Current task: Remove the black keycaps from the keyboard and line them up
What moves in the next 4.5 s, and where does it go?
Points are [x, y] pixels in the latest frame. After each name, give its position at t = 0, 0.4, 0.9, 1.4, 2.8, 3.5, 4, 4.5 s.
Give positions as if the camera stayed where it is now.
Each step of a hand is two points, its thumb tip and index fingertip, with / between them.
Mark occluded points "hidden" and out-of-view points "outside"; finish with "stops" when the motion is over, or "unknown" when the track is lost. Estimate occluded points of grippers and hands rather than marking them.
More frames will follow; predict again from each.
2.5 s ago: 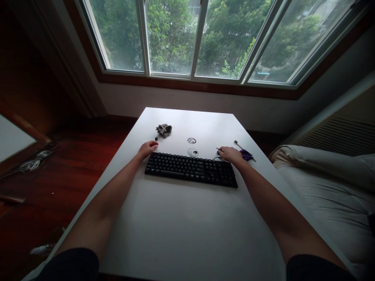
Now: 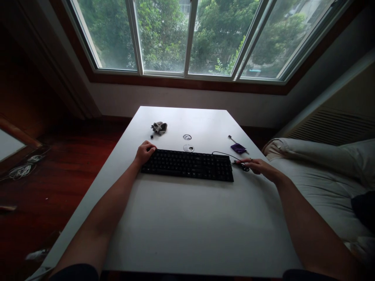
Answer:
keycap puller: [241, 162] [242, 167] [244, 162] [242, 162] [163, 137] [157, 138] stops
bundled black keyboard cable: [243, 166] [237, 166] [242, 168] [243, 172] [239, 173] stops
right hand: [242, 163]/[239, 164] [238, 171]/[236, 162] [238, 159]/[239, 162] [234, 165]/[236, 168] [161, 136]/[160, 137] [154, 138]/[155, 138] [153, 142]/[154, 141] [155, 140]/[154, 139]

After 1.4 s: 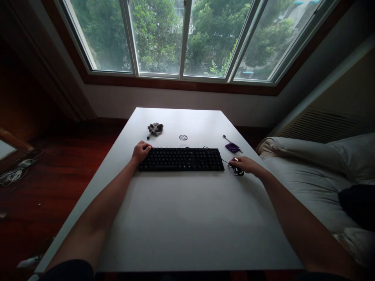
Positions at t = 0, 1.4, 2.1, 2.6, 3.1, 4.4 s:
keycap puller: [236, 160] [159, 137] [153, 139] [152, 140] [153, 140] [152, 143]
right hand: [229, 163]/[231, 166] [157, 137]/[156, 137] [151, 139]/[152, 139] [149, 143]/[150, 142] stops

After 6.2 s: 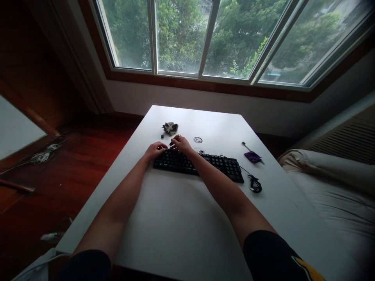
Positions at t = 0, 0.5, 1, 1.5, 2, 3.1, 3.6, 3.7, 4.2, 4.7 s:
keycap puller: [172, 143] [168, 141] [172, 143] [173, 142] [179, 141] [178, 140] [182, 141] [185, 142] [193, 142] [192, 142]
black keycap: hidden hidden hidden [171, 149] [172, 145] [170, 142] [171, 141] [167, 138] stops
left hand: [165, 149]/[167, 148] [165, 150]/[167, 148] [165, 149]/[167, 148] [167, 148]/[168, 145] [170, 146]/[171, 142] [171, 144]/[171, 141] [170, 142]/[169, 139] [167, 140]/[166, 137] [168, 138]/[169, 136] [167, 138]/[168, 135]
right hand: [171, 140]/[172, 142] [165, 141]/[166, 142] [171, 139]/[171, 142] [173, 137]/[173, 140] [181, 134]/[180, 138] [177, 136]/[176, 138] [181, 137]/[181, 138] [184, 138]/[184, 139] [194, 139]/[194, 139] [191, 141]/[190, 141]

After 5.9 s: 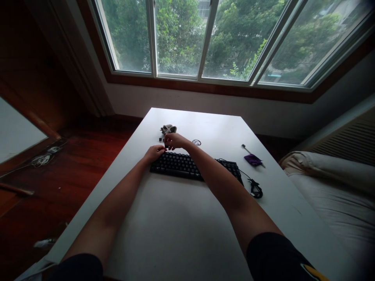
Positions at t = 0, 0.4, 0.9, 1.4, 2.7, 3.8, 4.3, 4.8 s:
keycap puller: [168, 142] [172, 144] [174, 145] [168, 146] [175, 144] [189, 149] stops
black keycap: hidden hidden hidden hidden [170, 147] [170, 138] stops
left hand: [164, 151]/[167, 151] [164, 152]/[168, 151] [167, 153]/[169, 152] [165, 153]/[168, 151] [169, 149]/[172, 149] [172, 141]/[172, 140] stops
right hand: [163, 147]/[165, 144] [170, 147]/[171, 145] [172, 144]/[175, 143] [167, 146]/[165, 145] [175, 143]/[175, 142] [190, 146]/[190, 145] stops

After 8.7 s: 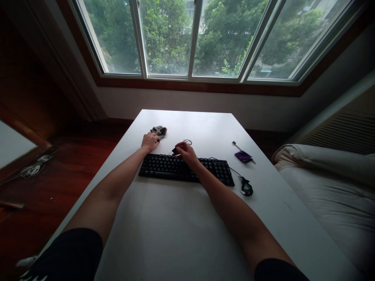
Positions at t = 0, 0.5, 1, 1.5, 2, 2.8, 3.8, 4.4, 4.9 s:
keycap puller: [175, 150] [172, 146] [162, 144] [162, 148] [166, 149] [168, 148] [178, 156] [177, 156] [179, 150]
black keycap: hidden hidden hidden hidden [159, 155] [161, 151] [162, 142] stops
left hand: [159, 142]/[161, 141] [156, 144]/[158, 143] [155, 154]/[158, 154] [158, 156]/[160, 154] [159, 156]/[161, 154] [162, 152]/[165, 150] [163, 145]/[165, 144] [161, 143]/[164, 141] [161, 145]/[164, 144]
right hand: [176, 147]/[177, 147] [172, 145]/[173, 144] [161, 144]/[160, 144] [161, 149]/[160, 149] [166, 147]/[167, 147] [168, 147]/[169, 146] [175, 159]/[175, 157] [173, 158]/[174, 157] [178, 148]/[178, 148]

